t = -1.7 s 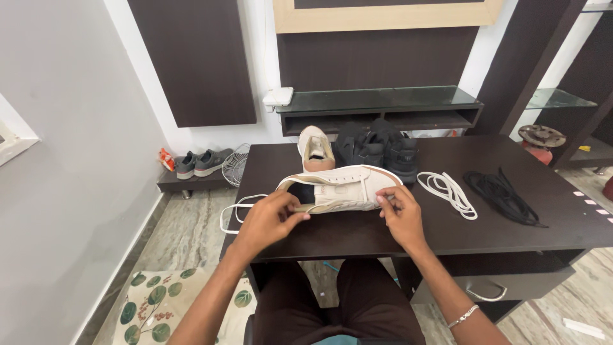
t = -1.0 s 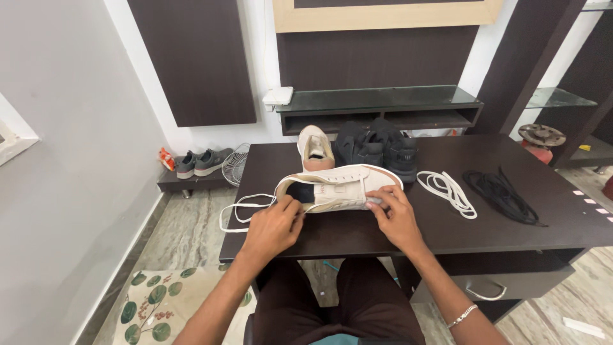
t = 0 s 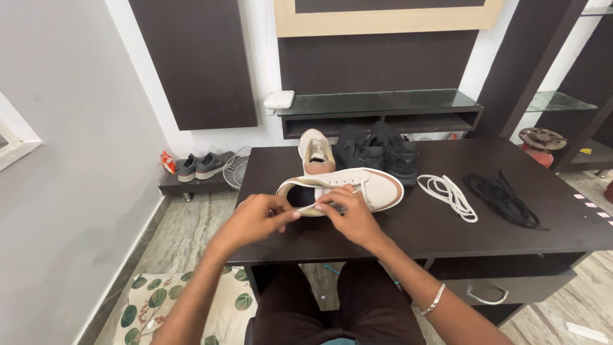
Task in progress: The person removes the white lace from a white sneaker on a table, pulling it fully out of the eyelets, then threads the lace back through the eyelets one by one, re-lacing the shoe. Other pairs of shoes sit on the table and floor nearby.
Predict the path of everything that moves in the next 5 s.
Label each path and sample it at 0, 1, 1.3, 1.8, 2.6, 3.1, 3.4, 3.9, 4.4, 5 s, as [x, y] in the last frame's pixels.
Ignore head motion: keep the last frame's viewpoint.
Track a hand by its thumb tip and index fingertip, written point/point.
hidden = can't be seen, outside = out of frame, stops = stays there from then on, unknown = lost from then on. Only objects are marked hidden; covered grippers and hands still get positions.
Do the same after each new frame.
white shoelace: [306, 208] [288, 213] [284, 222] [346, 239] stops
left hand: [297, 214]/[291, 219] [201, 187]/[203, 191] [199, 120]/[206, 124] [357, 179]/[353, 175] [353, 189]/[348, 172] [345, 191]/[344, 178] [345, 188]/[345, 179] [349, 185]/[345, 180] stops
right hand: [318, 208]/[318, 202] [405, 178]/[392, 192] [387, 183]/[377, 188] [362, 181]/[355, 172] [372, 191]/[369, 185] [380, 189]/[382, 183] [380, 191]/[382, 188] [374, 197]/[376, 193] [357, 197]/[361, 196] [353, 191]/[358, 194]

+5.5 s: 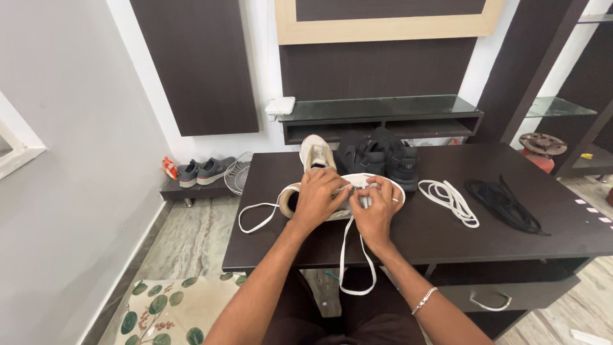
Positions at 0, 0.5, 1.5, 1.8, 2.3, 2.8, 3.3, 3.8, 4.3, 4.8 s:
white shoelace: [344, 245] [343, 246] [346, 244] [348, 243] [351, 243] [352, 242] [351, 240] [356, 224] [339, 170] [284, 148]
left hand: [348, 190]/[346, 186] [349, 190]/[346, 186] [350, 192]/[347, 185] [350, 192]/[347, 185] [350, 193]/[347, 186] [356, 187]/[351, 183] [352, 173]/[349, 173] [316, 131]/[321, 135] [250, 102]/[259, 103] [167, 105]/[174, 102]
right hand: [354, 195]/[358, 196] [353, 194]/[358, 197] [356, 199]/[356, 192] [356, 196]/[359, 192] [358, 194]/[370, 193] [358, 194]/[373, 199] [378, 195]/[381, 184] [373, 198]/[378, 180] stops

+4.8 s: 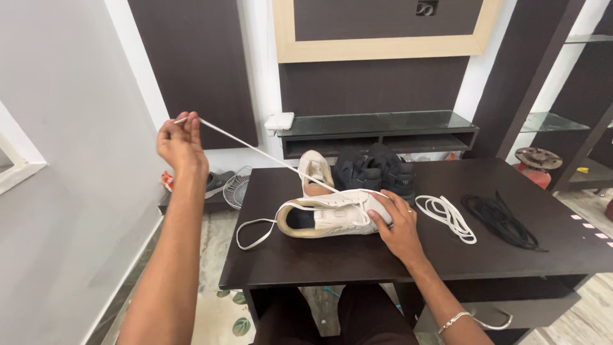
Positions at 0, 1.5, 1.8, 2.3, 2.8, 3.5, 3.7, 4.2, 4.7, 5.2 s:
white shoelace: [282, 164] [265, 205] [270, 218] [270, 208] [273, 210] [342, 204] stops
left hand: [168, 122]/[174, 120] [162, 168]/[165, 169] [241, 166]/[244, 168] [348, 204]/[341, 196] [345, 195]/[336, 195] [338, 196]/[328, 196] [337, 198]/[329, 198] [336, 196]/[326, 196] [334, 191]/[318, 196] [332, 191]/[318, 194]
right hand: [370, 213]/[375, 196] [371, 212]/[375, 194] [370, 213]/[375, 196] [357, 241]/[370, 194] stops

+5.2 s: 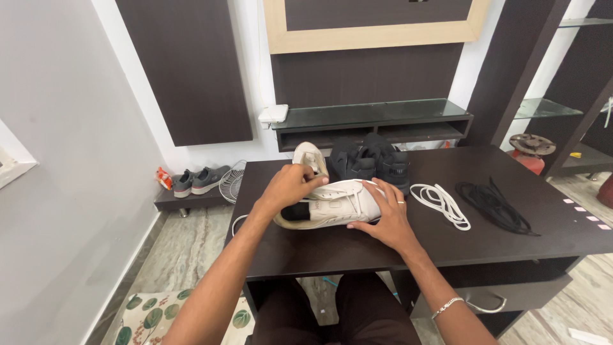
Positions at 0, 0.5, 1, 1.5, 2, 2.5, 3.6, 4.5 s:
white shoelace: [333, 196] [332, 196] [332, 196] [330, 196] [282, 196] [299, 197] [322, 199] [330, 197]
left hand: [325, 181]/[311, 185] [322, 182]/[305, 187] [322, 190]/[313, 187] [319, 186]/[305, 190] [295, 166]/[287, 172] [302, 185]/[289, 169] [315, 197]/[313, 189] [322, 212]/[320, 205]
right hand: [348, 230]/[362, 186] [349, 229]/[362, 185] [349, 230]/[361, 185] [349, 229]/[362, 184] [349, 229]/[362, 186] [369, 203]/[374, 185] [346, 213]/[344, 208] [370, 206]/[366, 198]

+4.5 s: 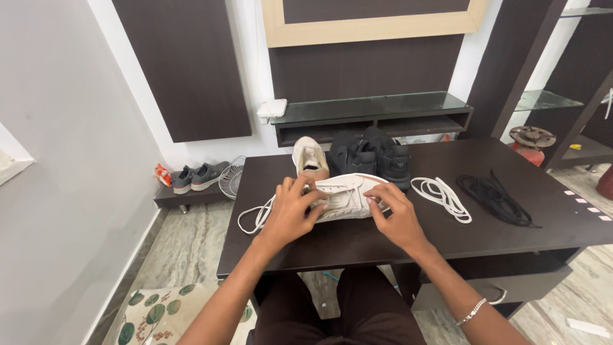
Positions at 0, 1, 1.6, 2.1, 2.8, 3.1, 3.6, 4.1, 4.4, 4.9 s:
white shoelace: [330, 193] [273, 198] [281, 194] [282, 194] [318, 205] [324, 199] [304, 213] [311, 233] [324, 232] [341, 224]
left hand: [322, 208]/[321, 201] [257, 179]/[252, 179] [273, 187]/[268, 187] [275, 189]/[277, 190] [311, 212]/[310, 199] [319, 207]/[314, 207] [301, 202]/[297, 219] [322, 227]/[312, 245] [324, 231]/[318, 247] [347, 223]/[345, 227]
right hand: [371, 202]/[366, 193] [342, 229]/[338, 210] [320, 214]/[321, 204] [311, 209]/[315, 206] [330, 213]/[328, 208] [352, 199]/[346, 194] [367, 207]/[367, 187] [338, 235]/[329, 212] [354, 207]/[351, 202] [381, 179]/[373, 169]

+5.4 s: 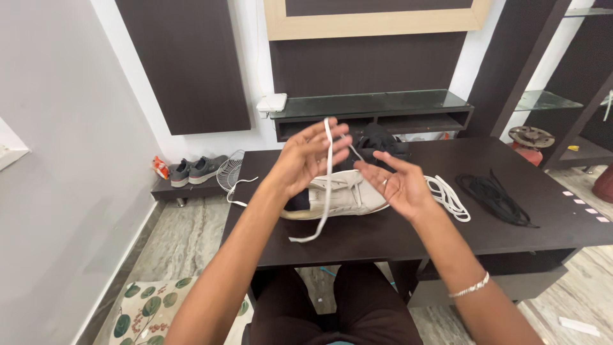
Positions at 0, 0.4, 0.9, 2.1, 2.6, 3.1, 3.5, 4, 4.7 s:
white shoelace: [329, 177] [345, 152] [349, 159] [361, 168] [358, 170] [355, 170] [355, 170] [354, 170] [352, 181]
left hand: [326, 140]/[335, 122] [333, 121]/[332, 109] [339, 118]/[340, 109] [342, 217]/[339, 202] [344, 216]/[343, 207] [345, 216]/[344, 207] [344, 215]/[344, 207] [344, 214]/[343, 206] [343, 212]/[339, 205]
right hand: [387, 153]/[373, 154] [335, 215]/[342, 205] [349, 206]/[353, 201] [364, 187]/[360, 183] [350, 199]/[349, 194] [347, 203]/[351, 198] [350, 203]/[350, 198] [351, 202]/[352, 198] [351, 217]/[356, 208]

